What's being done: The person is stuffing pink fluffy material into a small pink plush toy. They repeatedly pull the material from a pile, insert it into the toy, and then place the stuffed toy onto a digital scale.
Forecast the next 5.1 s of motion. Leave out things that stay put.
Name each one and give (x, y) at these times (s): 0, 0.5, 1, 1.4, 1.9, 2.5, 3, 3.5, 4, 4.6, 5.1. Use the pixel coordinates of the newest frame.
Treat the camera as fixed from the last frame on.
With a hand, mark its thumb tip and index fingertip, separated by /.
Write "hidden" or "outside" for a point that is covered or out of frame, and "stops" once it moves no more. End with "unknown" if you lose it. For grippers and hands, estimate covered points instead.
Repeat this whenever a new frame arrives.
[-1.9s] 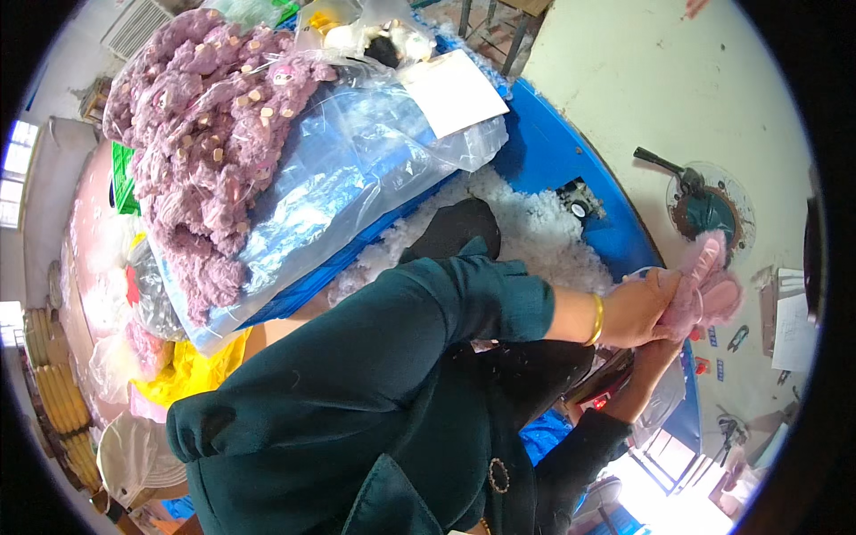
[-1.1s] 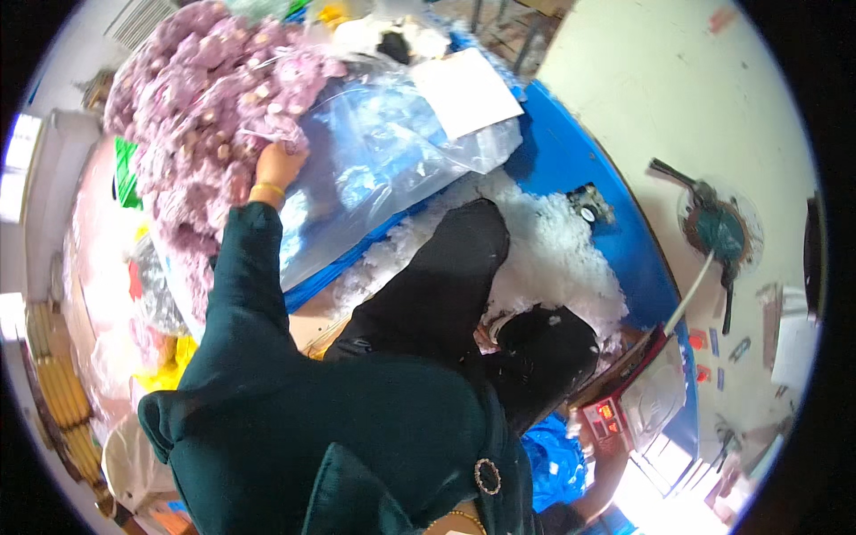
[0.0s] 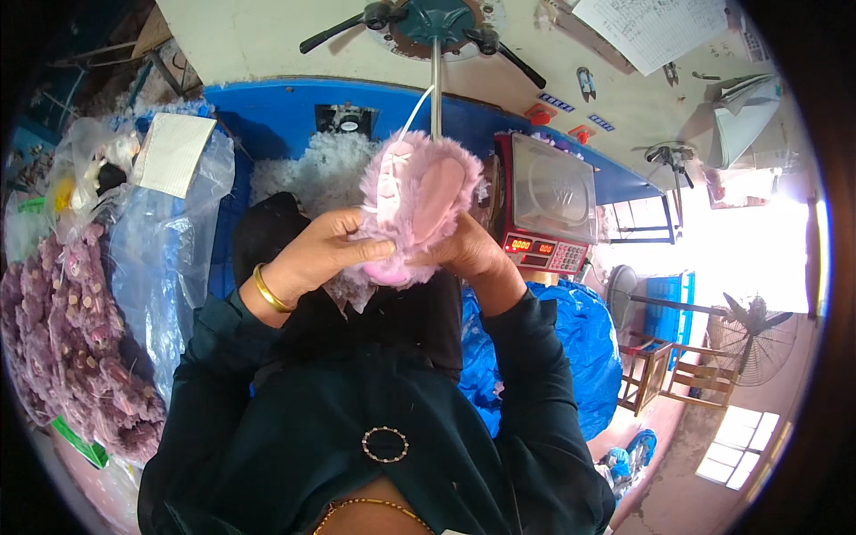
pink plush bunny doll: (408, 221) (421, 224) (424, 181) (417, 119) (428, 132) (440, 123) (428, 167) (408, 206) (423, 113) (408, 110) (410, 99)
left hand: (387, 254)/(399, 224) (399, 205)/(395, 193) (405, 163)/(408, 150) (407, 117)/(408, 127) (403, 128)/(411, 128) (443, 156)/(423, 126) (409, 159)/(413, 142) (409, 155)/(433, 161) (427, 168)/(416, 146) (427, 132)/(429, 141) (421, 124)/(428, 117)
right hand: (403, 262)/(395, 199) (432, 235)/(421, 209) (437, 183)/(442, 154) (420, 112)/(447, 96) (456, 88)/(457, 88) (452, 64)/(455, 77) (469, 151)/(447, 147) (409, 213)/(435, 210) (423, 87)/(442, 90) (424, 64)/(440, 75) (424, 75)/(436, 90)

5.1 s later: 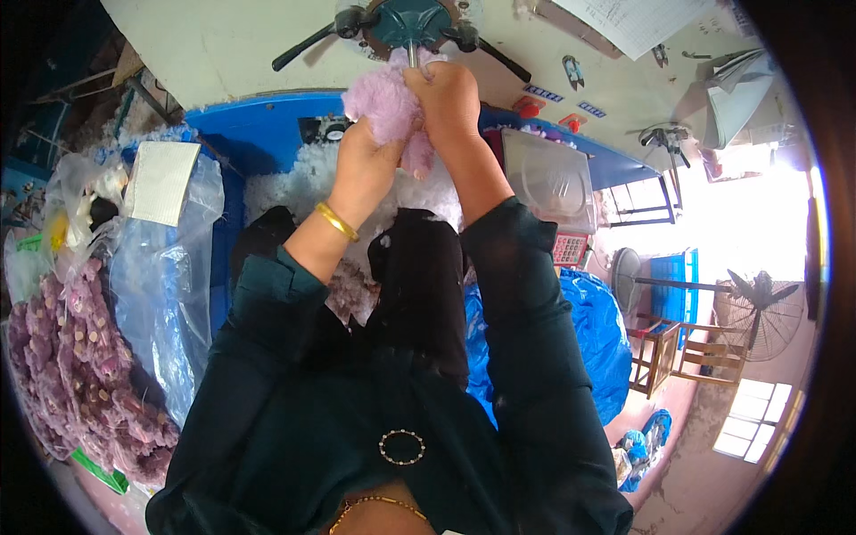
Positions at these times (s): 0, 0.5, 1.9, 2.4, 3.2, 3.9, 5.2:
pink plush bunny doll: (392, 107) (400, 137) (432, 185) (389, 135) (412, 135) (404, 149) (469, 203)
left hand: (404, 132)/(411, 124) (417, 172)/(417, 157) (396, 143)/(437, 149) (416, 156)/(407, 133) (421, 170)/(396, 124) (424, 183)/(401, 141) (379, 290)/(373, 266)
right hand: (404, 81)/(417, 95) (415, 129)/(436, 135) (433, 143)/(445, 155) (402, 193)/(407, 134) (398, 188)/(414, 125) (387, 193)/(412, 132) (464, 214)/(470, 185)

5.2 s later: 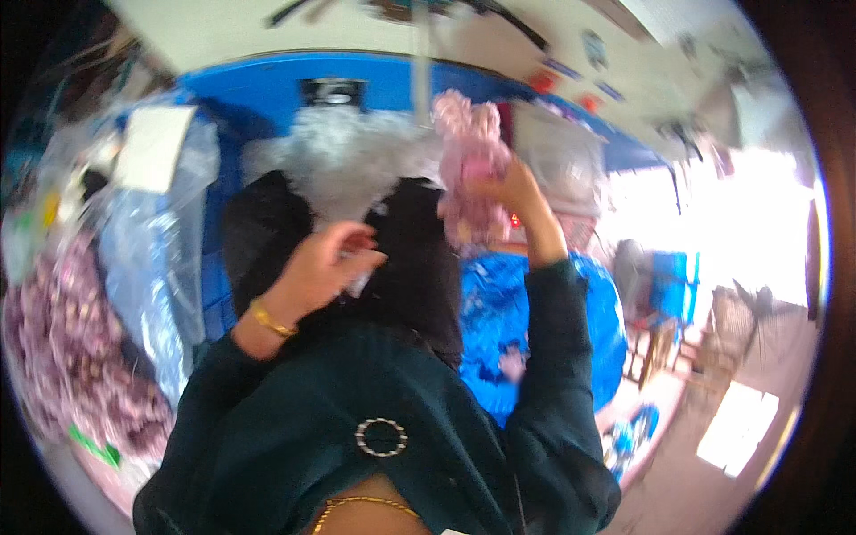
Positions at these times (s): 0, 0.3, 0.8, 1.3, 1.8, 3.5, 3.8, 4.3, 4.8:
pink plush bunny doll: (471, 174) (458, 121) (492, 79) (562, 334) hidden hidden hidden hidden hidden
pink plush bunny doll: hidden hidden (59, 290) (68, 265) (121, 267) (371, 95) (400, 80) (420, 88) (414, 85)
left hand: (370, 263)/(365, 237) (416, 232)/(420, 191) (445, 151)/(440, 157) (91, 262)/(73, 278) (156, 262)/(149, 241) (391, 94)/(404, 77) (392, 54)/(409, 57) (397, 148)/(394, 115) (418, 126)/(391, 90)
right hand: (465, 185)/(472, 155) (408, 179)/(445, 114) (461, 100)/(475, 78) (576, 260)/(585, 244) (380, 240)/(369, 224) (409, 115)/(434, 81) (417, 22)/(434, 22) (418, 89)/(435, 66) (427, 18)/(427, 23)

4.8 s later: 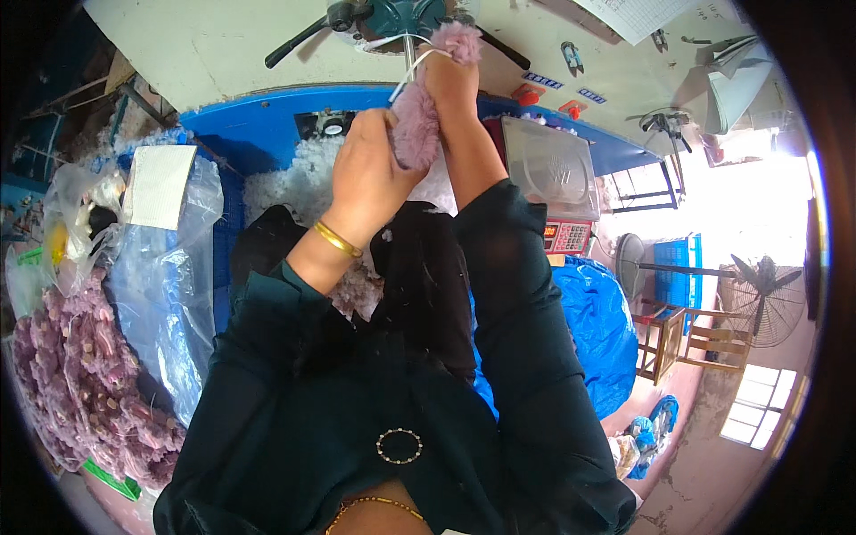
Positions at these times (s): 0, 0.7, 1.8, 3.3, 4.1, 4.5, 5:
pink plush bunny doll: (419, 120) (428, 191) (410, 158) (415, 156) (408, 89) (412, 138) (440, 127)
left hand: (421, 153)/(393, 121) (380, 169)/(390, 158) (416, 219)/(419, 179) (385, 160)/(413, 152) (415, 141)/(417, 119) (381, 177)/(398, 152) (411, 114)/(441, 118)
right hand: (421, 47)/(421, 52) (440, 179)/(410, 169) (408, 116)/(423, 122) (415, 113)/(433, 129) (409, 77)/(432, 91) (416, 130)/(432, 145) (446, 105)/(441, 97)

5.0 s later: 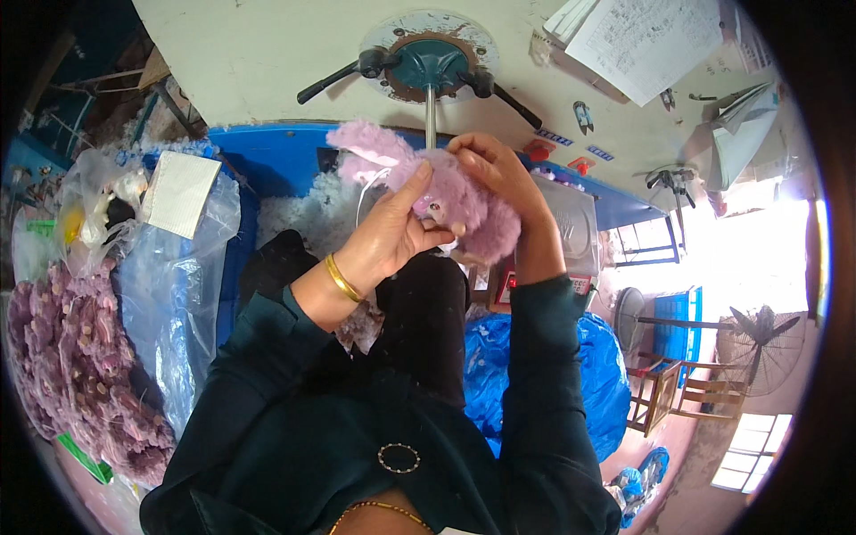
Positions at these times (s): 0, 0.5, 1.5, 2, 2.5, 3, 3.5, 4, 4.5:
pink plush bunny doll: (441, 194) (406, 172) (414, 194) (549, 232) (551, 234) (430, 202) (433, 178) (428, 158) (436, 170)
left hand: (421, 167)/(448, 172) (419, 203)/(413, 173) (425, 233)/(408, 192) (374, 284)/(375, 273) (384, 295)/(386, 288) (428, 264)/(421, 225) (431, 204)/(422, 174) (428, 182)/(399, 147) (436, 208)/(411, 173)
right hand: (453, 161)/(451, 152) (412, 225)/(434, 156) (398, 251)/(435, 180) (562, 220)/(570, 227) (556, 221)/(557, 223) (442, 185)/(446, 166) (450, 162)/(457, 142) (430, 138)/(435, 125) (441, 158)/(443, 142)

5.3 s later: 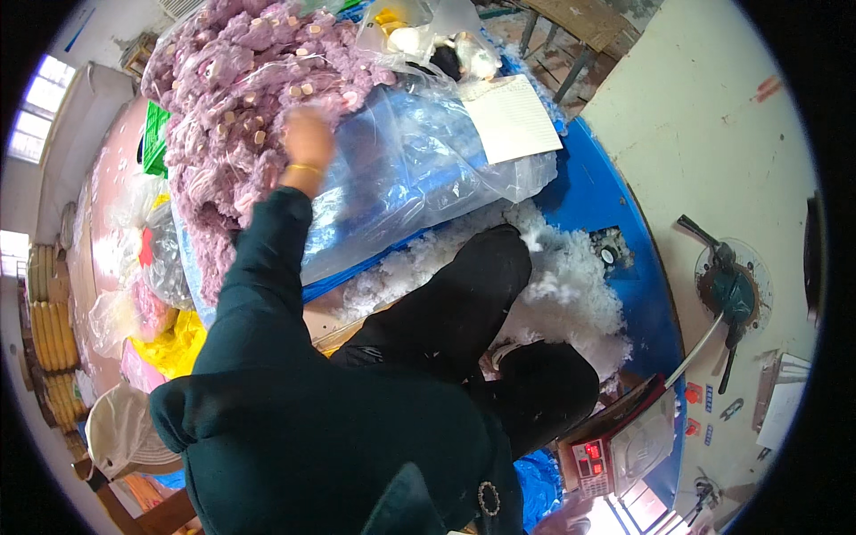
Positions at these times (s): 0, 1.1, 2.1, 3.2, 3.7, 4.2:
pink plush bunny doll: hidden (622, 396) (677, 343) (674, 347) (645, 372) (618, 370)
left hand: (332, 133)/(326, 123) (596, 402)/(616, 395) (667, 331)/(672, 325) (651, 365)/(674, 348) (649, 361)/(653, 349) (645, 352)/(644, 370)
right hand: (600, 467)/(604, 463) (585, 410)/(622, 371) (681, 342)/(698, 340) (710, 318)/(705, 320) (674, 390)/(666, 370) (595, 394)/(611, 394)

